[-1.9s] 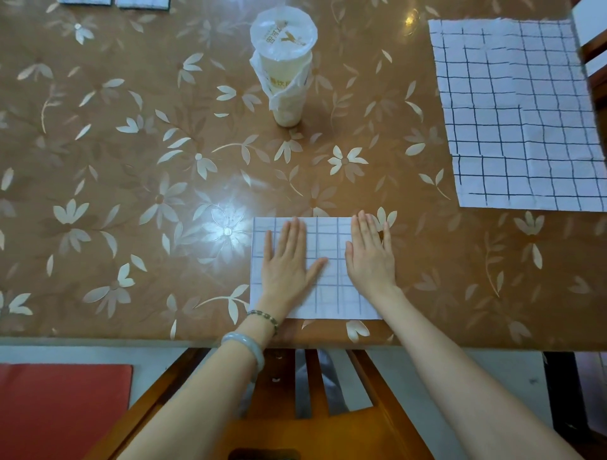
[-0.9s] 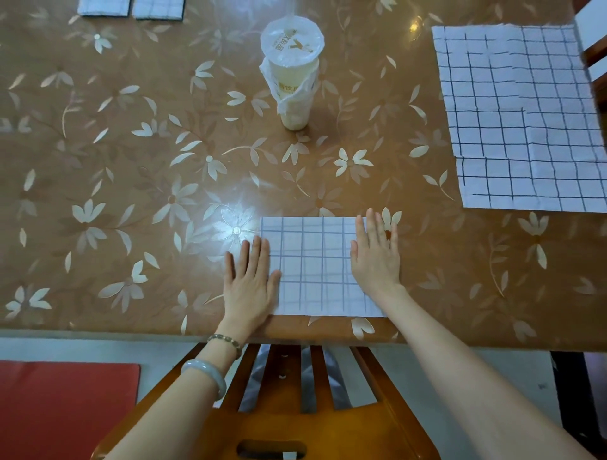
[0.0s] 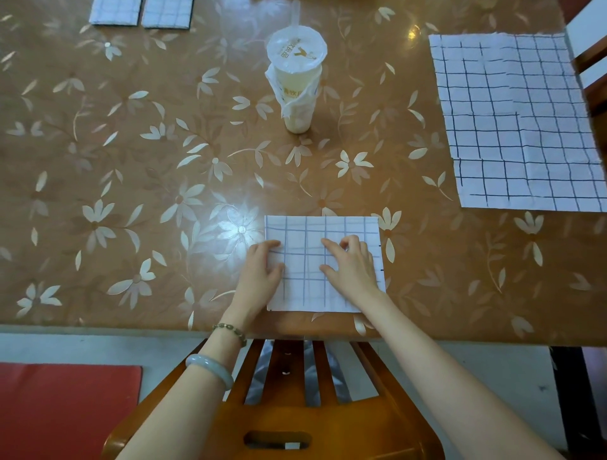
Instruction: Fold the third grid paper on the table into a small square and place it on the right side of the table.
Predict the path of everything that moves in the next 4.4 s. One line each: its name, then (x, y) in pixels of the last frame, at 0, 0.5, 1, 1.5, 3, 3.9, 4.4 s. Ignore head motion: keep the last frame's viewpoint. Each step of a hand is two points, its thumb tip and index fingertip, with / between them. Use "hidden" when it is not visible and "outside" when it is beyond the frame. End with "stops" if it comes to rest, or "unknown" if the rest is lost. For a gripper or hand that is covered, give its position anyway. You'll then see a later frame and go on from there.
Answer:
white grid paper: (323, 264) (284, 269) (274, 270) (289, 268) (306, 270) (306, 270) (311, 267)
left hand: (280, 261)/(276, 239) (234, 273)/(235, 246) (225, 279)/(222, 242) (271, 284)/(269, 235) (304, 257)/(288, 228) (303, 285)/(277, 257) (301, 271)/(288, 244)
right hand: (323, 261)/(325, 236) (282, 267)/(287, 239) (272, 289)/(274, 236) (273, 284)/(274, 232) (310, 252)/(322, 222) (329, 249)/(325, 242) (308, 226)/(303, 209)

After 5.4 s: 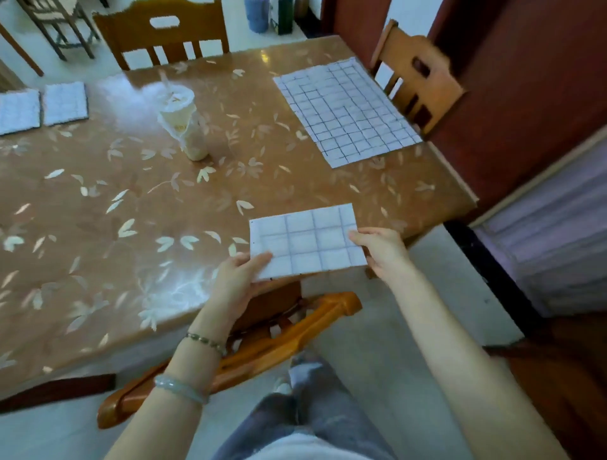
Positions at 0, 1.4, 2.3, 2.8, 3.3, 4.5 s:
white grid paper: (306, 242) (590, 210) (536, 69) (496, 23) outside outside
left hand: (272, 255)/(273, 255) (564, 196)/(562, 203) (519, 63)/(520, 69) (486, 20)/(488, 24) outside outside
right hand: (347, 237)/(350, 233) outside (570, 63)/(575, 60) (521, 13)/(521, 14) outside outside

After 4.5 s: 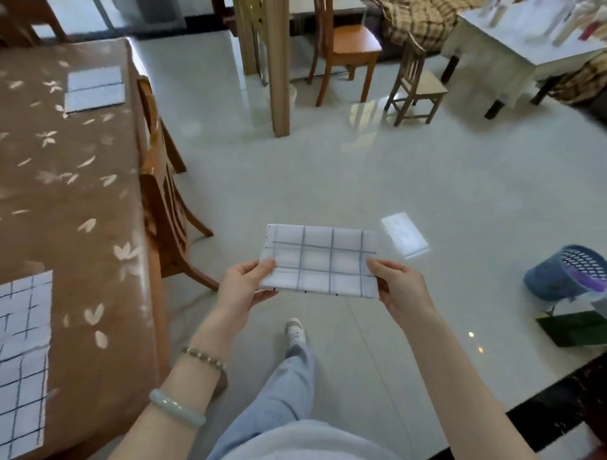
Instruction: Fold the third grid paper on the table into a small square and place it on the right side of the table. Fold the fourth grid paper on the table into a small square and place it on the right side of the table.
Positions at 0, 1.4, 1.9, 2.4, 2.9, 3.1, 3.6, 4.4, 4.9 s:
white grid paper: (320, 261) (203, 36) (137, 5) (106, 15) (87, 36) (88, 48) stops
left hand: (273, 261)/(277, 265) (179, 43)/(181, 48) (114, 13)/(119, 15) (84, 23)/(92, 31) (63, 41)/(66, 46) (63, 53)/(66, 57) (70, 57)/(54, 61) (74, 33)/(45, 31) outside
right hand: (366, 264)/(365, 263) (227, 35)/(227, 37) (162, 5)/(162, 7) (128, 10)/(129, 14) (112, 37)/(112, 32) (112, 50)/(113, 46) (110, 51)/(116, 50) (92, 26)/(82, 25) outside

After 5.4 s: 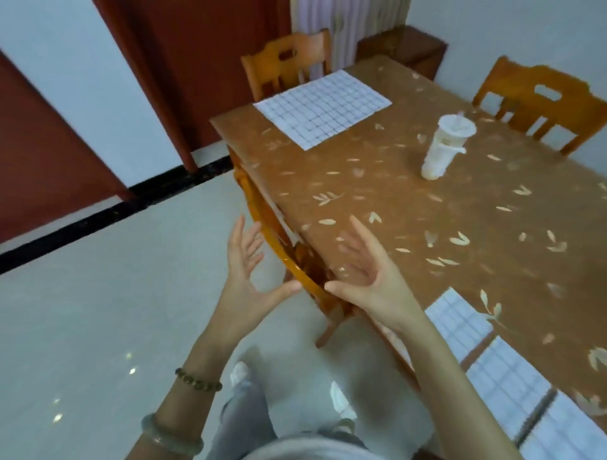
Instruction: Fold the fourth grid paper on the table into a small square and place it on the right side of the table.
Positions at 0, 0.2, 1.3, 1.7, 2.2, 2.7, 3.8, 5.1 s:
left hand: (306, 280)/(245, 210) (196, 244)/(146, 195) (101, 98)/(80, 88) (109, 67)/(95, 56) (132, 34)/(129, 16) (189, 4)/outside outside (359, 80)/(377, 86)
right hand: (322, 285)/(349, 215) (228, 251)/(246, 189) (132, 106)/(143, 78) (130, 72)/(145, 53) (140, 32)/(168, 26) (200, 12)/(225, 7) outside/(308, 7) (316, 106)/(325, 113)

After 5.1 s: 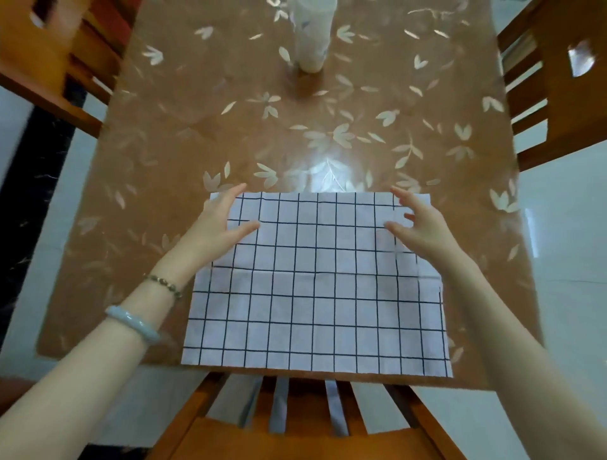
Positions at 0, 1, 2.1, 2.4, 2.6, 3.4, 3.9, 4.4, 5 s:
white grid paper: (317, 275) (318, 259) (318, 286) stops
left hand: (259, 221)/(245, 184) (229, 181)/(226, 182) (235, 324)/(225, 308) (260, 258)/(252, 230) (291, 264)/(276, 231) (193, 243)/(189, 239) (196, 239)/(195, 244) (277, 274)/(252, 245) (261, 268)/(231, 240)
right hand: (386, 222)/(390, 187) (430, 183)/(424, 184) (445, 314)/(422, 301) (345, 276)/(343, 256) (312, 272)/(318, 248) (294, 272)/(298, 244) (288, 274)/(292, 250) (303, 268)/(317, 247) (409, 255)/(427, 233)

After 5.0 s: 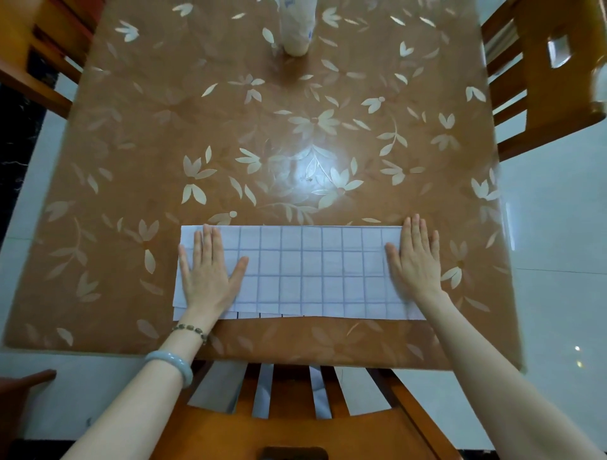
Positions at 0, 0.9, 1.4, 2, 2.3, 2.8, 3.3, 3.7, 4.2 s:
white grid paper: (302, 271) (309, 271) (287, 263) (349, 270) stops
left hand: (244, 255)/(212, 227) (195, 251)/(194, 258) (167, 233)/(168, 235) (330, 217)/(330, 223) (395, 242)/(390, 252) (380, 241)/(366, 233) (319, 268)/(297, 233) (319, 268)/(295, 237) (344, 262)/(319, 223)
right hand: (392, 241)/(410, 220) (311, 275)/(312, 250) (286, 277)/(290, 236) (352, 276)/(366, 229) (400, 285)/(406, 253) (407, 278)/(406, 255) (412, 264)/(407, 255) (334, 254)/(334, 232) (372, 251)/(383, 226)

